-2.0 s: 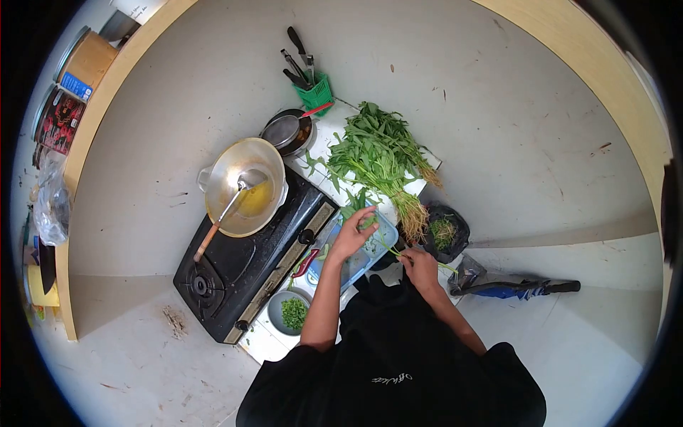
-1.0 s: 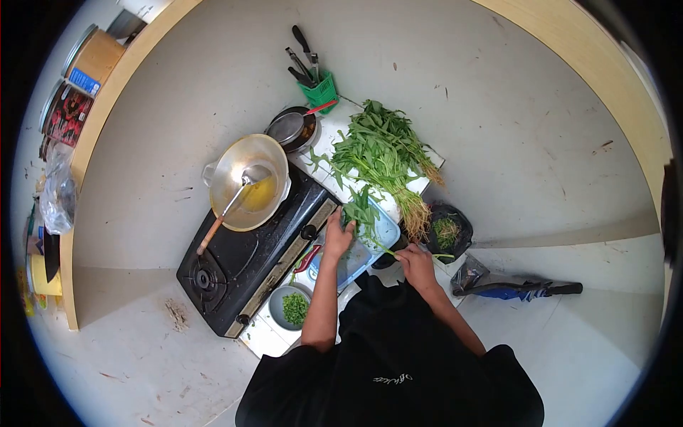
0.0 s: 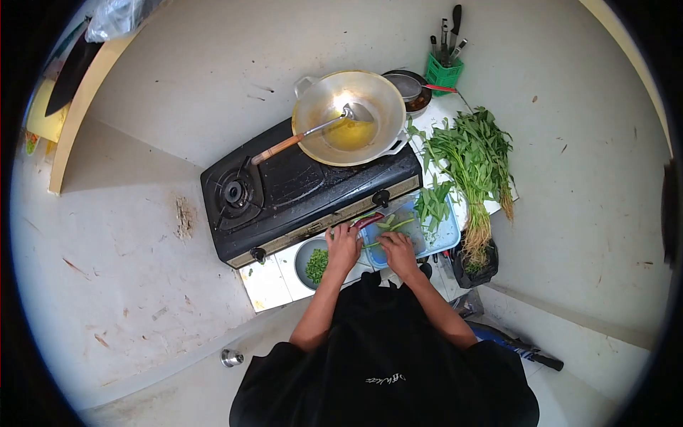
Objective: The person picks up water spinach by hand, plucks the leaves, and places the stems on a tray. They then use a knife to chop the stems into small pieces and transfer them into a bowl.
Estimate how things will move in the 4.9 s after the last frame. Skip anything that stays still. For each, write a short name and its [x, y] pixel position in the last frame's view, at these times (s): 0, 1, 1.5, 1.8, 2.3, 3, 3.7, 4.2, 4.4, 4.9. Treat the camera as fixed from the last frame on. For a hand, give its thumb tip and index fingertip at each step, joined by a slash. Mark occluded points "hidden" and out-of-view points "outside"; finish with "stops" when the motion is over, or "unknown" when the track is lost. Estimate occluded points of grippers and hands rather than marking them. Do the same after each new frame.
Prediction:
red-handled knife: [365, 221] [338, 218] [313, 219] [297, 211] [310, 215] [369, 235] [407, 255] [416, 253] stops
water spinach stems: [378, 243] [375, 238] [369, 239] [371, 239] [375, 241] [384, 243] [394, 244] stops
left hand: [361, 238]/[356, 227] [345, 247]/[340, 236] [331, 247]/[325, 238] [320, 240]/[315, 232] [334, 242]/[329, 232] [372, 253]/[367, 249] [398, 270]/[389, 272] [402, 270]/[395, 274] stops
right hand: [385, 246]/[378, 237] [390, 210]/[390, 204] [393, 217]/[394, 215] [407, 232]/[406, 226] [398, 241]/[394, 237] [418, 241]/[407, 234] [418, 246]/[418, 233] [425, 241]/[424, 236] [425, 244]/[425, 237] [416, 243]/[415, 238]

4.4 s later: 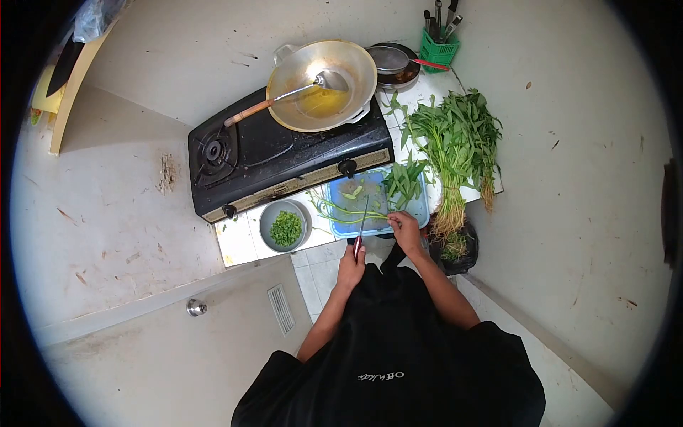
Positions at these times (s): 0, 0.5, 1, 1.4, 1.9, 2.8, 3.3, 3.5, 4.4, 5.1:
red-handled knife: [362, 225] [363, 227] [359, 228] [354, 228] [357, 227] [358, 227] [359, 224] [361, 211] [361, 219] [336, 227]
water spinach stems: [356, 216] [351, 213] [349, 214] [347, 214] [347, 214] [350, 215] [348, 214] [347, 214] [345, 215] [332, 214]
left hand: [363, 245]/[357, 249] [364, 245]/[357, 249] [363, 247]/[356, 253] [357, 246]/[352, 254] [357, 244]/[353, 251] [361, 246]/[355, 252] [362, 242]/[355, 247] [365, 231]/[356, 236] [364, 237]/[357, 241] [339, 246]/[335, 250]
right hand: [388, 220]/[390, 213] [378, 218]/[378, 212] [370, 219]/[370, 211] [371, 218]/[371, 212] [371, 218]/[371, 213] [374, 222]/[374, 210] [375, 218]/[372, 214] [376, 218]/[372, 215] [388, 220]/[381, 214] [343, 221]/[343, 207]

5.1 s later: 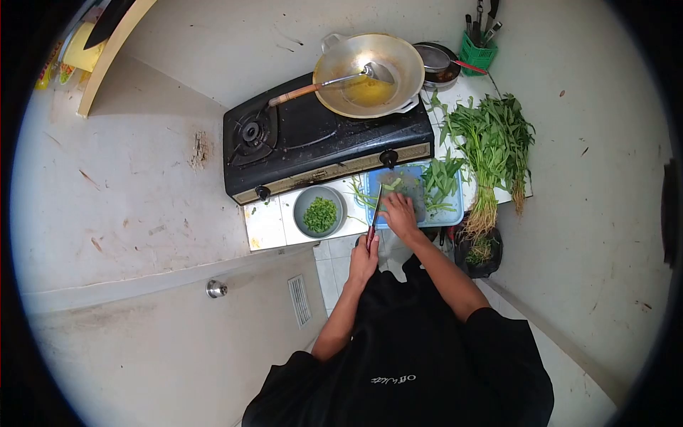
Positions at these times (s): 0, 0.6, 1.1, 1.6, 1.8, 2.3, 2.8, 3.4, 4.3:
red-handled knife: [375, 216] [380, 216] [377, 220] [357, 213] [358, 213] [360, 212] [368, 213] stops
water spinach stems: [370, 203] [384, 201] [384, 203] [389, 208] [389, 208] [386, 203] stops
left hand: [376, 235]/[371, 239] [375, 235]/[369, 236] [371, 237]/[363, 237] [357, 230]/[352, 233] [357, 230]/[353, 234] [358, 230]/[354, 234] [365, 231]/[359, 230] stops
right hand: [381, 211]/[381, 197] [400, 210]/[397, 206] [395, 211]/[395, 201] [402, 214]/[400, 205] [401, 211]/[402, 205] [395, 208]/[396, 204] [395, 207]/[395, 202] [390, 210]/[392, 203] [398, 221]/[394, 212]

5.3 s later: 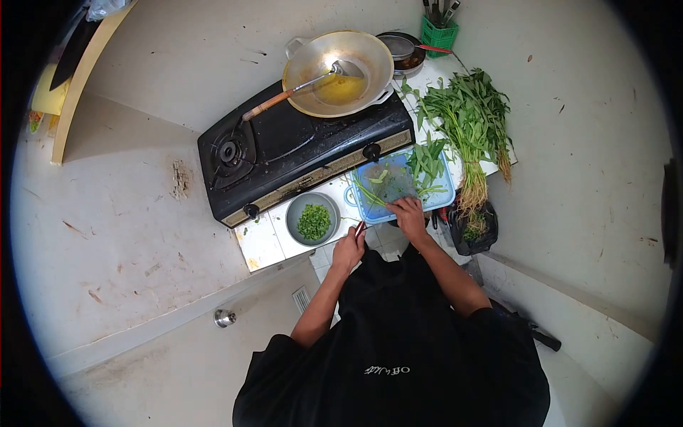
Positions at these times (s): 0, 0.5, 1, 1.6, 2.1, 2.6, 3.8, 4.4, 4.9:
red-handled knife: [367, 212] [373, 202] [374, 204] [354, 208] [349, 219] [362, 209] [359, 214] [363, 205] [369, 204]
water spinach stems: [375, 197] [373, 197] [363, 193] [360, 191] [383, 194] [408, 183] [387, 182] stops
left hand: [363, 232]/[354, 229] [369, 222]/[360, 223] [371, 223]/[364, 223] [356, 230]/[352, 235] [351, 239]/[348, 240] [363, 229]/[359, 233] [359, 231]/[355, 238] [364, 222]/[359, 225] [368, 219]/[362, 222]
right hand: [397, 210]/[388, 202] [395, 209]/[388, 201] [418, 195]/[415, 189] [360, 198]/[361, 183] [397, 203]/[387, 193] [416, 193]/[411, 182] [391, 184]/[389, 174] [388, 192]/[384, 183] [393, 187]/[391, 180]

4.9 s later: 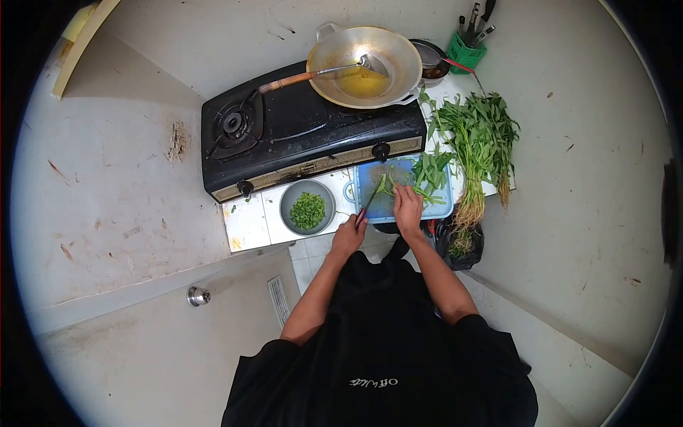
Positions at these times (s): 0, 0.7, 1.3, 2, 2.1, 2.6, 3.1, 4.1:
red-handled knife: [368, 203] [369, 205] [377, 210] [374, 205] [371, 205] [364, 208] [365, 212] [363, 216]
left hand: [366, 218]/[357, 219] [366, 218]/[358, 219] [373, 223]/[365, 223] [372, 223]/[365, 226] [369, 224]/[362, 228] [361, 226]/[355, 231] [362, 230]/[354, 234] [362, 231]/[357, 240]
right hand: [397, 189]/[396, 182] [409, 188]/[406, 189] [392, 194]/[396, 192] [392, 183]/[398, 180] [389, 185]/[396, 180] [380, 193]/[398, 179] [385, 194]/[391, 180] [378, 194]/[382, 181]

